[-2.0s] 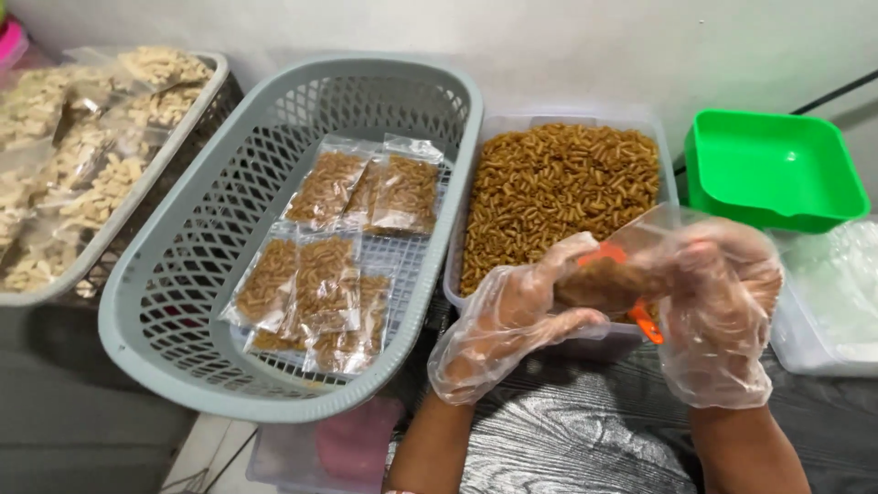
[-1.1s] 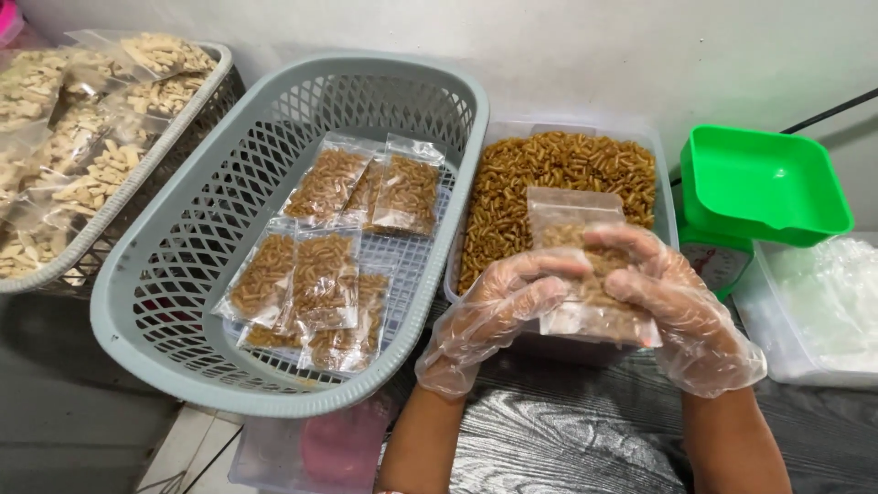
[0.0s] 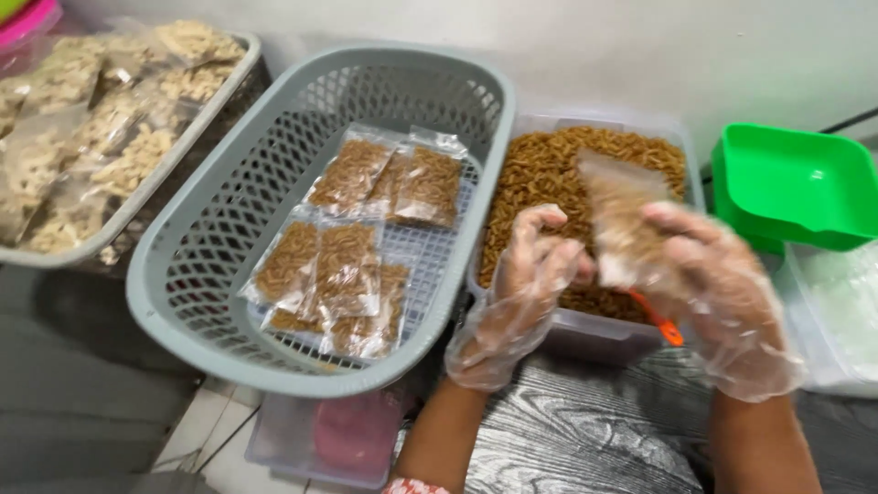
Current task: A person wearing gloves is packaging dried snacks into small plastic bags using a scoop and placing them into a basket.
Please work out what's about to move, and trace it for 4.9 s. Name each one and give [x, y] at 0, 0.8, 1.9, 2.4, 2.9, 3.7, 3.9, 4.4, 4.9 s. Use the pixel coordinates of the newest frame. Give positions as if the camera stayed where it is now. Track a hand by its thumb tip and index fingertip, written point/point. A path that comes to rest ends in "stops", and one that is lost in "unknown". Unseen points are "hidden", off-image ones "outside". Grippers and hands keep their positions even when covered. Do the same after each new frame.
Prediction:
clear snack bag (first): [631, 226] [413, 262] [407, 273] stops
clear snack bag (second): hidden hidden hidden hidden outside [576, 240] [582, 242] [607, 264] [609, 264]
left hand: [575, 246]/[562, 225] [597, 266]/[573, 247] [621, 282]/[615, 256] [626, 283]/[616, 262] [624, 281]/[620, 256] [616, 313]/[646, 205] [615, 309]/[649, 196] [639, 311]/[589, 189] [645, 281]/[607, 204]
right hand: [675, 253]/[656, 219] [494, 243]/[491, 239] outside [862, 341]/outside outside [629, 198]/[648, 156] [634, 189]/[656, 135] [627, 268]/[621, 223] [625, 273]/[617, 229]

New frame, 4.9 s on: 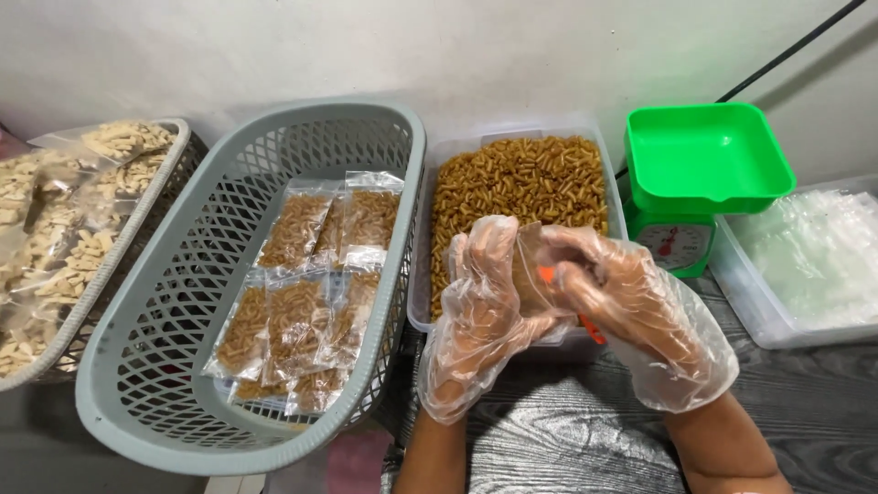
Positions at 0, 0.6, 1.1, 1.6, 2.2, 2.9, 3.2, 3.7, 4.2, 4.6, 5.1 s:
clear snack bag (second): [532, 272] [528, 277] [488, 245] [490, 243] [495, 247] [509, 249] stops
orange plastic scoop: [571, 299] [571, 299] [569, 281] [567, 271] [540, 262] [581, 213] [550, 224] [555, 262] [595, 237] [554, 227] [570, 253]
left hand: [568, 282]/[511, 217] [542, 261]/[519, 243] [514, 264]/[454, 213] [521, 269]/[459, 207] [525, 275]/[463, 211] [538, 285]/[477, 213] stops
right hand: [551, 276]/[536, 234] [561, 261]/[551, 237] [605, 313]/[570, 289] [583, 276]/[560, 272] [559, 263]/[543, 264] [647, 248]/[649, 236] [606, 295]/[604, 290] [570, 263]/[558, 261] [648, 219]/[653, 222] [616, 287]/[612, 280] [584, 261]/[574, 258]

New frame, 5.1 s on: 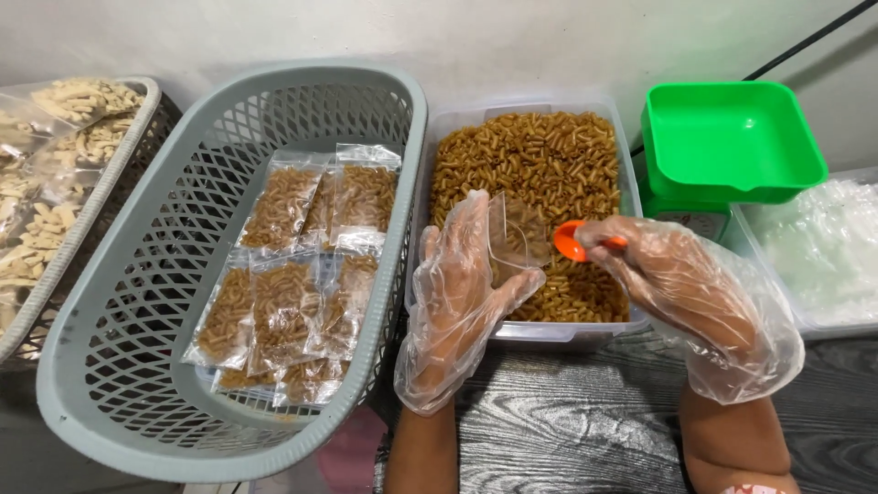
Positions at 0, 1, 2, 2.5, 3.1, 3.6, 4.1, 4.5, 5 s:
orange plastic scoop: [587, 242] [584, 212] [585, 265] [615, 201] [561, 230] [586, 274] [611, 208] [590, 206] [572, 263]
right hand: [598, 249]/[585, 245] [643, 276]/[647, 264] [610, 233]/[595, 245] [680, 243]/[695, 236] [580, 247]/[562, 230] [614, 239]/[604, 250] [685, 245]/[690, 242] [650, 292]/[642, 276] [588, 254]/[572, 265]

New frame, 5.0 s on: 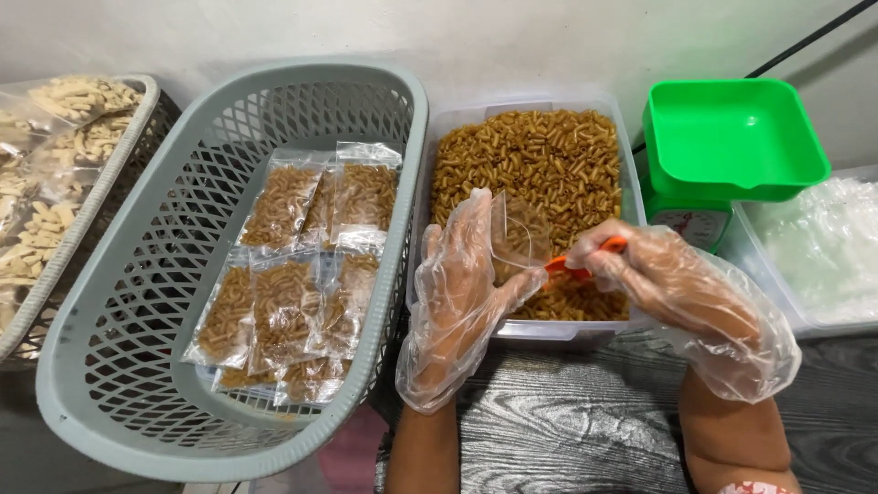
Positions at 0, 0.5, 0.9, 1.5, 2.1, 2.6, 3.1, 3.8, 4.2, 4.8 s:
orange plastic scoop: [576, 261] [622, 221] [587, 217] [556, 241] [609, 245] [584, 220] [584, 218] [593, 252] [618, 220] [594, 234]
right hand: [592, 252]/[575, 263] [702, 195]/[701, 195] [663, 280]/[663, 268] [571, 251]/[550, 246] [669, 195]/[662, 207] [663, 294]/[657, 281] [621, 234]/[604, 225] [638, 212]/[631, 222] [725, 259]/[719, 243] [615, 245]/[597, 232]

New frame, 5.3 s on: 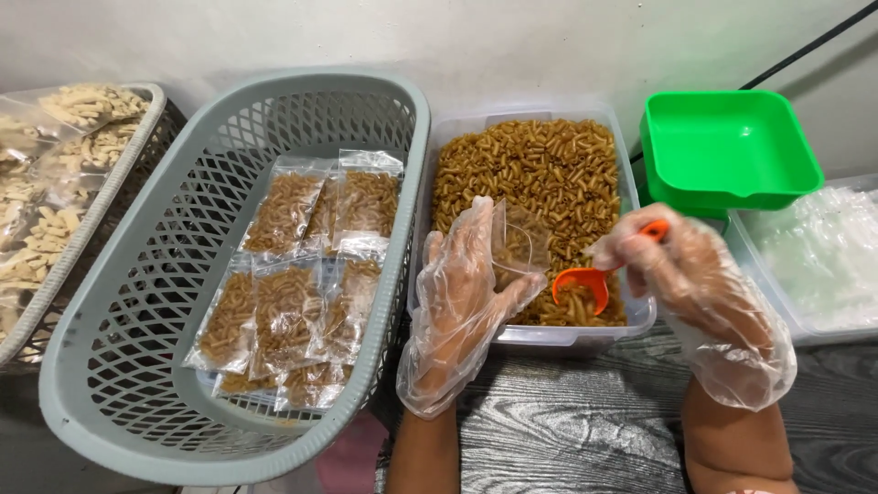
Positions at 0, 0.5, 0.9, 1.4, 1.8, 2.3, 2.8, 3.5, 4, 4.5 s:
orange plastic scoop: [599, 270] [629, 216] [591, 212] [570, 262] [606, 264] [598, 215] [585, 230] [613, 249] [579, 218] [563, 262]
right hand: [623, 236]/[612, 252] [741, 241]/[736, 226] [682, 324]/[659, 296] [579, 252]/[569, 264] [661, 209]/[655, 217] [692, 270]/[689, 252] [621, 240]/[598, 231] [693, 205]/[693, 207] [668, 297]/[654, 286] [575, 259]/[561, 262]

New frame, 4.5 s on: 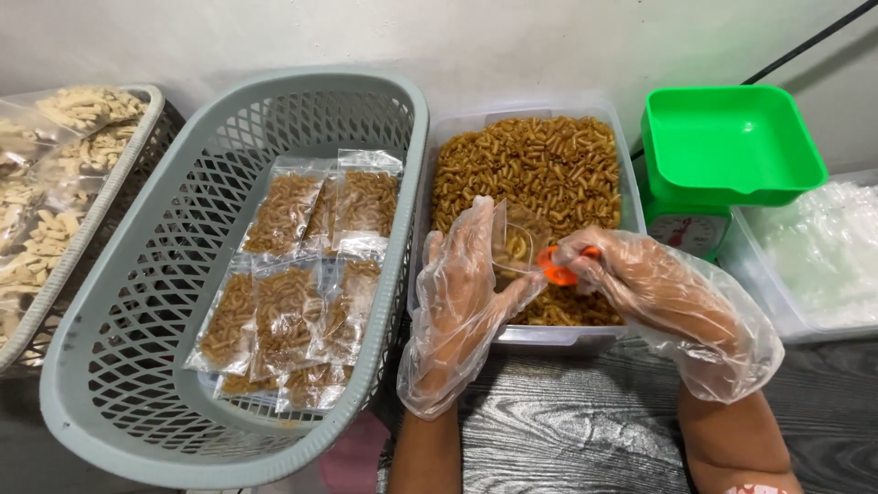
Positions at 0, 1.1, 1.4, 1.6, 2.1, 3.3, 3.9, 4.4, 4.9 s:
clear snack bag (second): [521, 240] [521, 245] [511, 249] [508, 247] [507, 245] [556, 179] [613, 200] [613, 191] [646, 185]
orange plastic scoop: [567, 259] [594, 212] [592, 249] [585, 286] [560, 314] stops
left hand: [545, 276]/[488, 202] [541, 278]/[491, 206] [533, 273]/[486, 204] [531, 271]/[483, 202] [534, 263]/[478, 189] [530, 260]/[503, 225] [519, 257]/[500, 227] stops
right hand: [578, 256]/[564, 259] [691, 310]/[674, 295] [629, 246]/[617, 243] [609, 303]/[594, 280] [509, 261]/[503, 240] [552, 245]/[557, 200] [606, 228]/[673, 226] [619, 230]/[682, 229] [644, 198]/[651, 160]

